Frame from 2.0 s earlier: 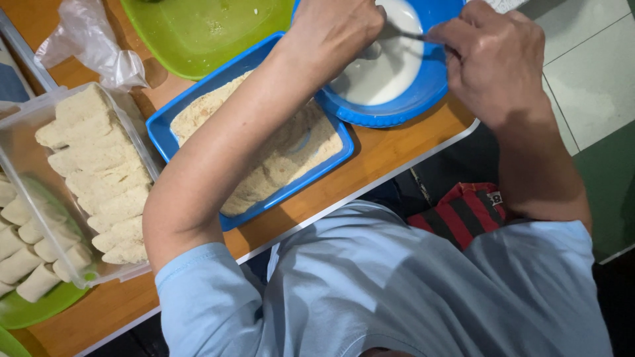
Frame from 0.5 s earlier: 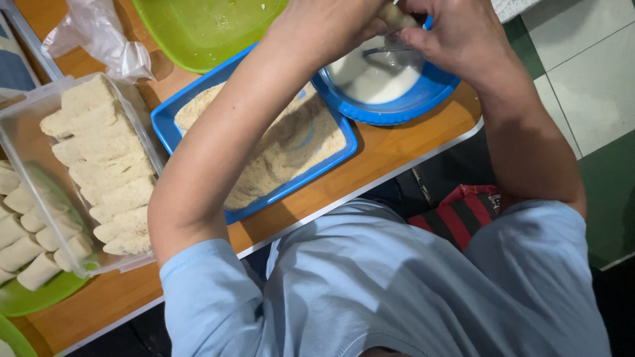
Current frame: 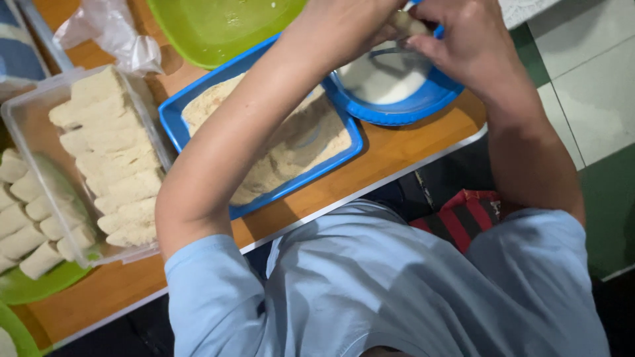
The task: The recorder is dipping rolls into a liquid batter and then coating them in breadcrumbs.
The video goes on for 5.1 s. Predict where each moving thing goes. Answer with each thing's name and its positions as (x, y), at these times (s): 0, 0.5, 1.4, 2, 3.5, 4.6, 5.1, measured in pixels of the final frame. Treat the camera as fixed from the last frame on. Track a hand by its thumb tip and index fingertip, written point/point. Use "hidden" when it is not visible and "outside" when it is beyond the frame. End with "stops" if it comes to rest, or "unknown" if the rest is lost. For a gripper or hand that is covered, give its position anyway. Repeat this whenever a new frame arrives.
filled dough roll: hidden hidden (246, 108) (228, 102) (245, 123) (233, 111) (239, 109)
metal fork: (391, 52) (362, 58) (340, 47) stops
right hand: (409, 42)/(417, 30) (390, 74)/(384, 52) (276, 86)/(256, 70) (221, 99)/(213, 83) (254, 126)/(237, 117) (226, 106)/(215, 80) (247, 92)/(238, 80)

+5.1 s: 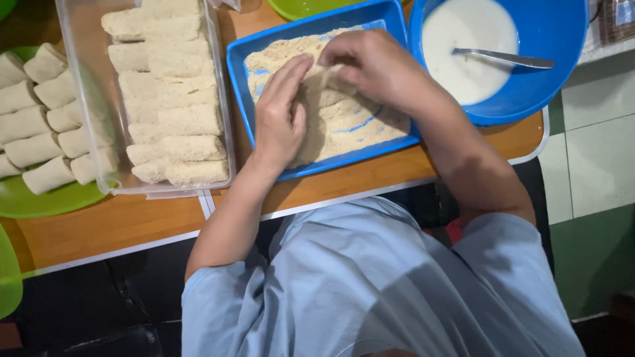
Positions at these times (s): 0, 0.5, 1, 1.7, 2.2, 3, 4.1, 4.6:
filled dough roll: (322, 87) (317, 97) (306, 99) (326, 125) (322, 108) (325, 105) (325, 98) (332, 92)
left hand: (294, 101)/(307, 58) (292, 101)/(306, 68) (285, 99)/(300, 63) (301, 138)/(294, 118) (301, 119)/(310, 96) (318, 127)/(306, 83) (303, 105)/(285, 65) (302, 109)/(316, 69)
right hand: (334, 73)/(329, 58) (330, 86)/(330, 80) (315, 113)/(308, 112) (343, 159)/(348, 128) (342, 111)/(329, 96) (340, 102)/(333, 80) (346, 73)/(338, 50) (337, 88)/(332, 65)

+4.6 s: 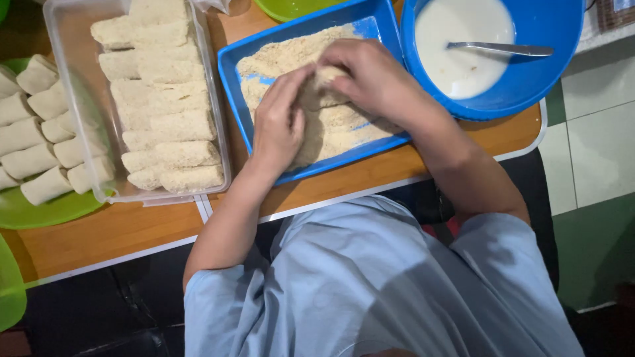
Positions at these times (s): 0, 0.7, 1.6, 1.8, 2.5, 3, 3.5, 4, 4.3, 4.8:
filled dough roll: (323, 87) (320, 96) (330, 98) (325, 90) (342, 108) (333, 107) (324, 104) (319, 106) (323, 103) (324, 105)
left hand: (294, 106)/(306, 65) (292, 104)/(302, 69) (305, 110)/(315, 80) (306, 105)/(312, 80) (323, 116)/(333, 88) (317, 116)/(323, 99) (320, 117)/(318, 87) (320, 117)/(314, 92) (321, 118)/(313, 94) (321, 119)/(313, 97)
right hand: (328, 84)/(323, 60) (328, 95)/(328, 89) (349, 106)/(338, 80) (346, 94)/(343, 77) (348, 128)/(343, 97) (346, 122)/(336, 94) (339, 113)/(340, 108) (350, 104)/(351, 99) (342, 116)/(328, 77) (340, 120)/(328, 87)

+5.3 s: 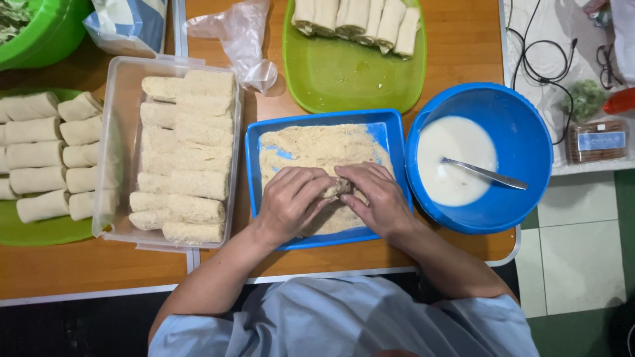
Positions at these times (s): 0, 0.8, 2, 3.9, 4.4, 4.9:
filled dough roll: (334, 187) (321, 187) (160, 88) (167, 70) stops
filled dough roll: (357, 14) (357, 14) (357, 14) (357, 14) (357, 14) (367, 25)
left hand: (329, 199)/(331, 179) (326, 195)/(327, 173) (142, 73)/(124, 73) unknown
right hand: (345, 199)/(339, 169) (356, 185)/(356, 175) (345, 195)/(344, 180) (350, 197)/(343, 185) stops

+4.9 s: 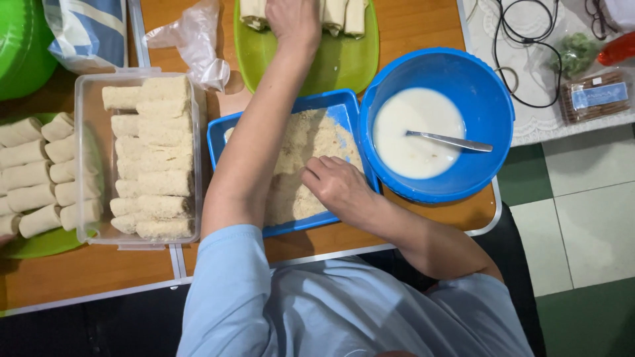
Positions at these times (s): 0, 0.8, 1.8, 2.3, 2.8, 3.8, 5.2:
filled dough roll: (319, 12) (338, 9) (415, 68) (429, 88) (418, 119) (423, 116) (436, 118)
metal fork: (449, 140) (449, 140) (424, 126) (428, 130) (460, 102) (449, 105) (461, 115)
left hand: outside/(302, 2) outside/(336, 0) (412, 84)/(416, 53) (417, 96)/(428, 74) (412, 108)/(418, 101) (418, 83)/(426, 78) (420, 80)/(440, 67)
right hand: (314, 186)/(307, 177) (318, 186)/(312, 180) (439, 133)/(427, 123) (443, 134)/(439, 126) (486, 120)/(482, 112) (476, 120)/(473, 113) (503, 132)/(493, 129)

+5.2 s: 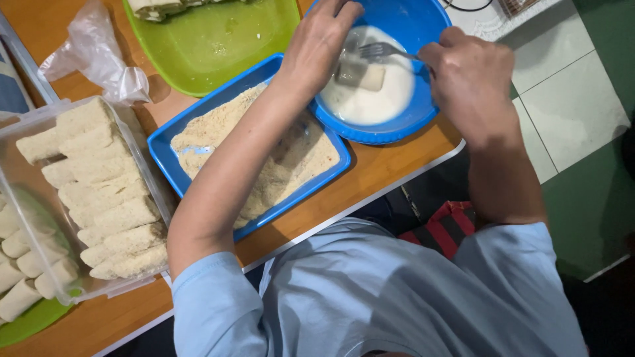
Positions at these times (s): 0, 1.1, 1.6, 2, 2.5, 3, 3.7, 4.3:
filled dough roll: (361, 75) (361, 75) (352, 51) (359, 47) (362, 93) (358, 91) (350, 107) (351, 108)
metal fork: (397, 53) (395, 85) (400, 35) (392, 25) (403, 63) (412, 55) (383, 98) (385, 101)
left hand: (341, 30)/(355, 9) (343, 29)/(356, 9) (341, 31)/(356, 8) (341, 32)/(357, 8) (342, 31)/(358, 9) (342, 32)/(357, 13) (352, 47)/(356, 38) (337, 98)/(349, 78)
right hand: (439, 59)/(428, 58) (421, 78)/(420, 79) (425, 37)/(429, 37) (428, 30)/(424, 31) (437, 56)/(434, 59) (443, 50)/(441, 51) (406, 97)/(403, 89) (407, 101)/(406, 93)

